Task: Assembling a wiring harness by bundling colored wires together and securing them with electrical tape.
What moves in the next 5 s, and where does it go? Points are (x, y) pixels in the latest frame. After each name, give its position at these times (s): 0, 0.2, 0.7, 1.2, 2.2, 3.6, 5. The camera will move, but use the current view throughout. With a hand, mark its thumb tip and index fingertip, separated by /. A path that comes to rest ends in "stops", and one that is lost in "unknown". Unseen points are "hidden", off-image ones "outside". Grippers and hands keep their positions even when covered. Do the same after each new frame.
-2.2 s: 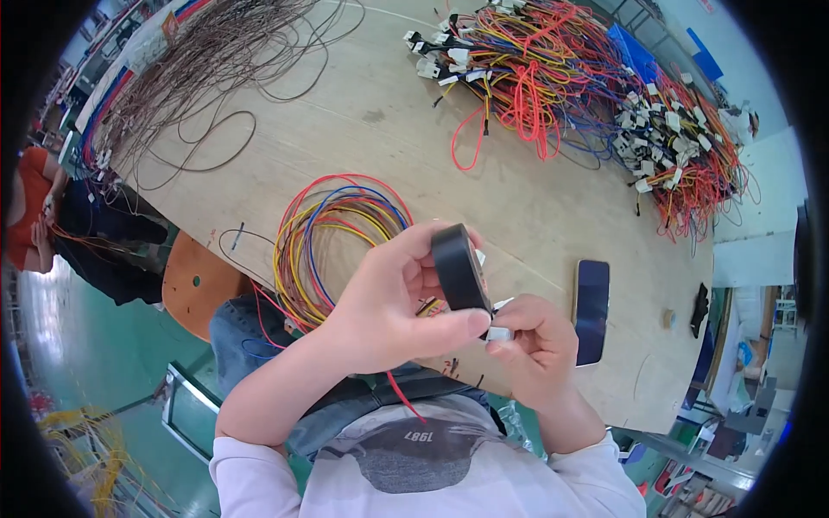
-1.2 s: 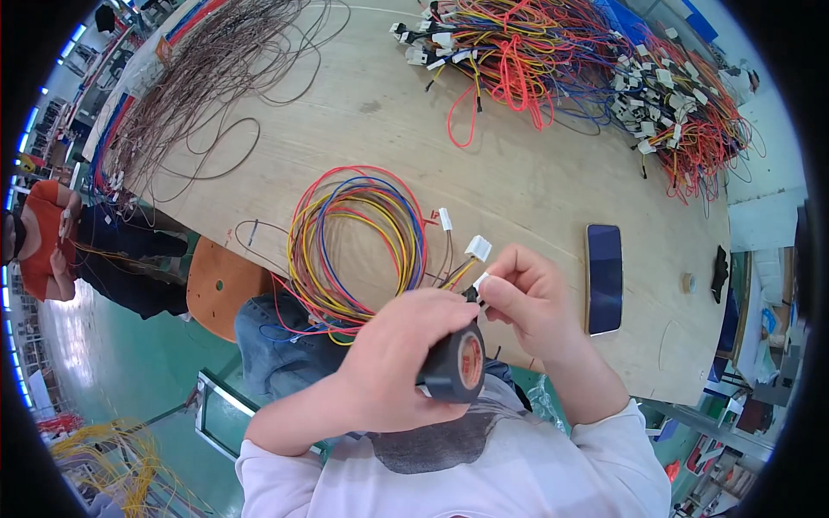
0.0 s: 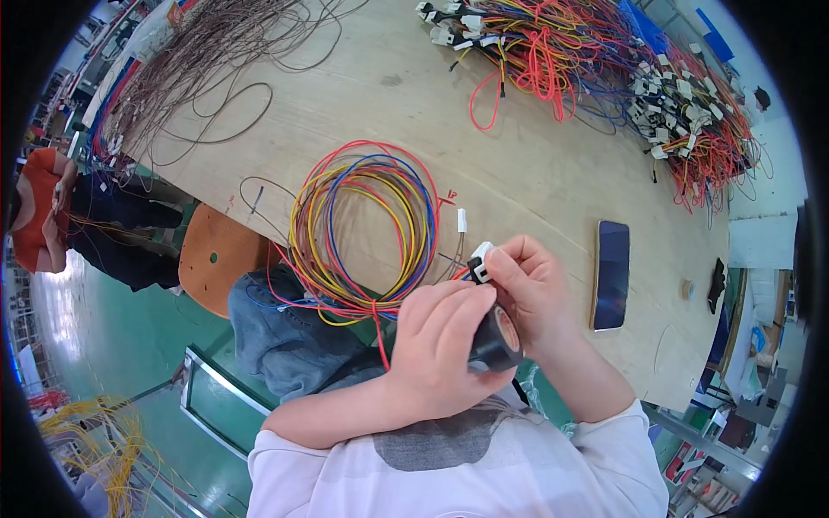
black electrical tape roll: (496, 339) (480, 370) (481, 360) (448, 270) (445, 253) (473, 253) (477, 258)
coiled multicolored wire harness: (368, 240) (366, 241) (360, 243) (357, 244) (355, 245) (358, 236) (343, 228)
left hand: (497, 345)/(493, 294) (475, 366)/(483, 320) (484, 367)/(478, 319) (498, 382)/(490, 341) (452, 280)/(453, 221) (519, 346)/(503, 303) (471, 252)/(470, 237)
right hand: (501, 246)/(502, 257) (491, 274)/(494, 283) (477, 267)/(481, 281) (483, 274)/(482, 277) (498, 259)/(489, 243) (508, 235)/(503, 229) (497, 275)/(501, 255)

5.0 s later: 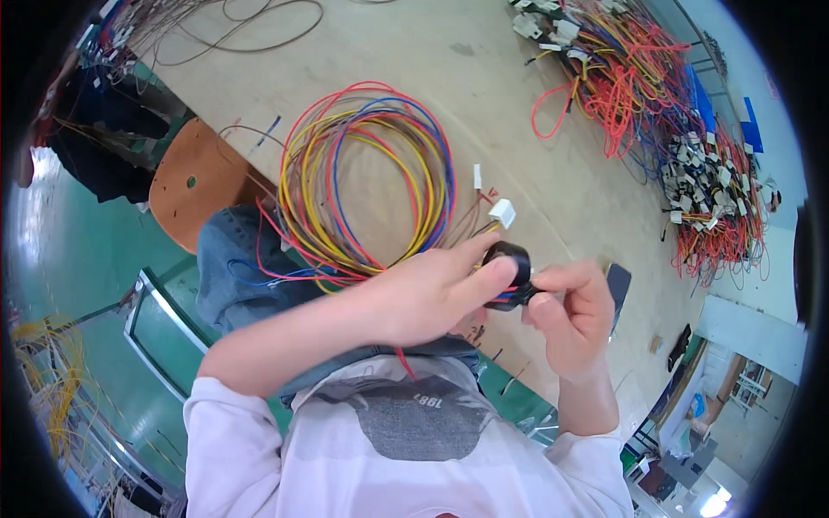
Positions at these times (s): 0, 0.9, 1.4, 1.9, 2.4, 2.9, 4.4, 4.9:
black electrical tape roll: (508, 272) (486, 338) (496, 332) (494, 330) (493, 328) (491, 326) (495, 344) (518, 280)
left hand: (513, 270)/(499, 244) (517, 287)/(513, 291) (509, 324)/(507, 309) (508, 307)/(508, 300) (516, 308)/(520, 293) (502, 317)/(519, 277) (499, 283)/(504, 265) (505, 312)/(505, 301)
right hand: (531, 301)/(540, 281) (534, 320)/(541, 302) (532, 306)/(538, 289) (569, 268)/(531, 256) (551, 272)/(531, 263) (551, 284)/(539, 264) (539, 286)/(526, 279) (541, 282)/(537, 283)

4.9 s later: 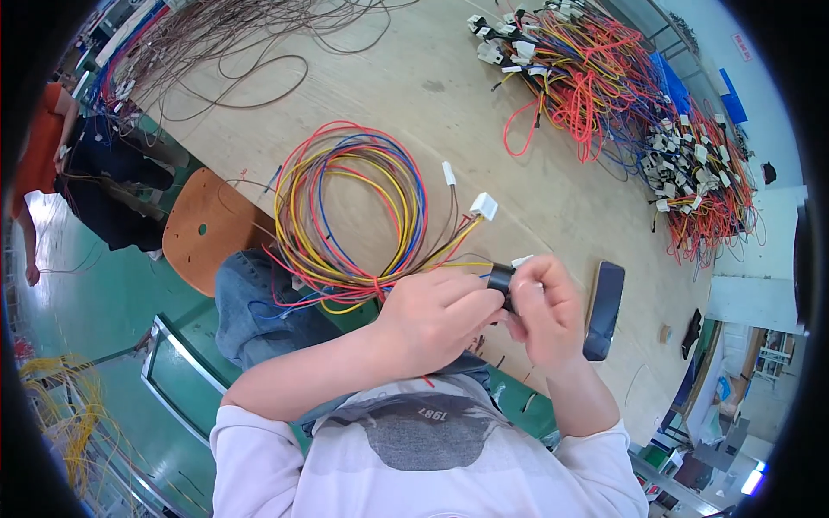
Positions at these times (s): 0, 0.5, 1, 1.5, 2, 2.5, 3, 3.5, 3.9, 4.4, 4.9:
black electrical tape roll: (501, 285) (481, 265) (479, 260) (510, 261) (418, 266) (457, 267) (468, 294) (491, 286) (447, 254) (479, 258) (524, 382)
coiled multicolored wire harness: (355, 220) (358, 240) (359, 229) (385, 235) (364, 237) (356, 248) (354, 241) (365, 246) (383, 263) (369, 260) (403, 283)
left hand: (494, 316)/(491, 305) (492, 300)/(499, 261) (487, 312)/(482, 298) (508, 303)/(493, 240) (445, 309)/(449, 240) (486, 314)/(453, 221) (472, 314)/(464, 293) (492, 305)/(493, 259) (485, 292)/(488, 246) (507, 300)/(467, 208) (505, 432)/(517, 371)
right hand: (520, 283)/(519, 285) (487, 314)/(500, 302) (515, 273)/(527, 277) (523, 284)/(536, 275) (498, 286)/(503, 292) (496, 289)/(498, 296) (519, 269)/(521, 285) (503, 263)/(505, 273) (517, 266)/(513, 269) (509, 306)/(518, 295) (611, 266)/(610, 277)

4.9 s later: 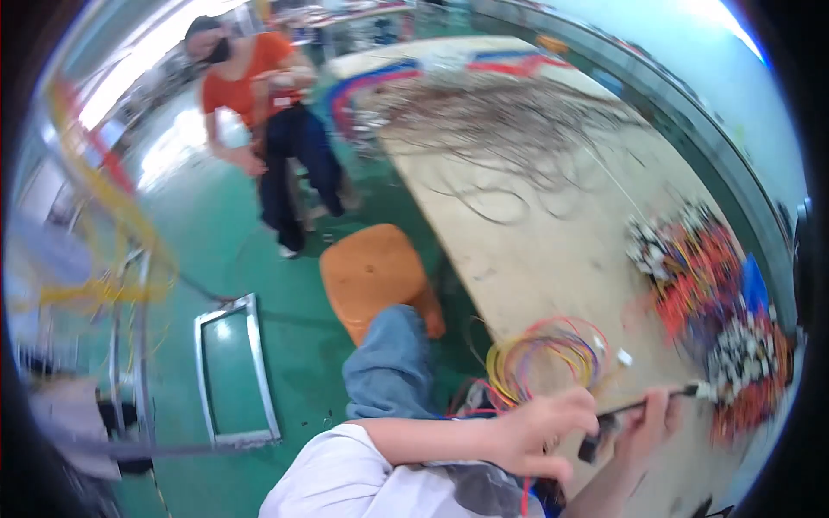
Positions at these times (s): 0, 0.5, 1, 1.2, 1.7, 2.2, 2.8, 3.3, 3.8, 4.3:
black electrical tape roll: (596, 439) (575, 372) (582, 390) (584, 378) (576, 424) (588, 390) (571, 444) (583, 411) (598, 371) (565, 419)
coiled multicolored wire harness: (544, 369) (575, 359) (556, 357) (572, 363) (567, 362) (569, 363) (570, 365) (554, 351) (540, 350) (552, 358)
left hand: (567, 481)/(597, 426) (579, 409)/(589, 359) (573, 422)/(582, 365) (587, 415)/(593, 355) (569, 451)/(581, 400) (579, 414)/(595, 363) (553, 478)/(567, 437) (588, 412)/(591, 395) (592, 407)/(600, 346) (561, 441)/(587, 390)
right hand: (658, 393)/(656, 400) (630, 398)/(627, 403) (606, 416)/(618, 412) (646, 393)/(639, 401) (659, 392)/(653, 402) (679, 381)/(663, 389) (681, 377)/(673, 384) (602, 400)/(602, 399) (615, 393)/(613, 396) (620, 390)/(625, 393)

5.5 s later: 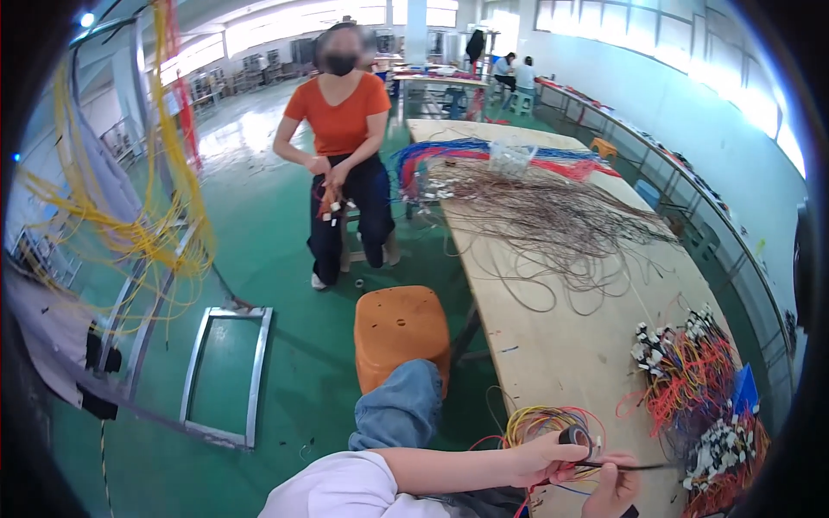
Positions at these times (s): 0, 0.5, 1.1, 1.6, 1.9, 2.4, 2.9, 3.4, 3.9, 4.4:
black electrical tape roll: (575, 444) (589, 448) (580, 471) (573, 427) (581, 470) (577, 420) (586, 456) (575, 483) (600, 482) (617, 481)
coiled multicolored wire harness: (548, 436) (541, 435) (577, 430) (586, 427) (588, 422) (583, 421) (566, 417) (545, 423) (550, 415) (593, 407)
left hand: (583, 451)/(594, 444) (582, 479)/(596, 430) (547, 509)/(566, 473) (575, 435)/(583, 422) (538, 512)/(576, 465) (578, 432)/(593, 424) (573, 459)/(583, 447) (567, 470)/(571, 459) (576, 447)/(582, 437) (589, 392)/(602, 375)
right hand: (603, 462)/(600, 458) (614, 468)/(616, 470) (636, 442)/(633, 446) (650, 436)/(639, 441) (653, 432)/(646, 437) (658, 426)/(650, 431) (639, 431)/(641, 430) (562, 473)/(565, 478) (631, 495)/(627, 500) (607, 486)/(632, 466)

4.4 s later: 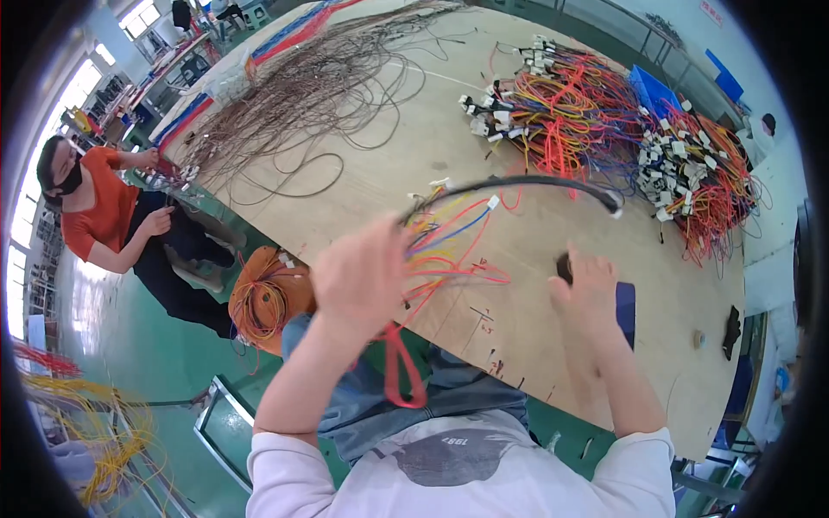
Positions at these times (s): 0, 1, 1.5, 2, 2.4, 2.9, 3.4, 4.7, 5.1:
black electrical tape roll: (569, 268) (572, 246) stops
coiled multicolored wire harness: (421, 253) (448, 292) (442, 291) (442, 291) (453, 286) (429, 293) (424, 298) (430, 298) (432, 297)
left hand: (403, 239)/(391, 212) (471, 354)/(474, 327) (506, 337)/(513, 315) (491, 339)/(494, 314) (442, 366)/(448, 355) (413, 370)/(424, 360) (365, 331)/(423, 330) (420, 375)/(423, 343) (424, 384)/(433, 358)
right hand: (564, 277)/(573, 241) (564, 303)/(571, 298) (545, 320)/(549, 310) (580, 322)/(578, 315) (447, 368)/(442, 333) (435, 374)/(439, 361) (446, 371)/(449, 361) (477, 372)/(474, 368) (468, 372)/(470, 365)

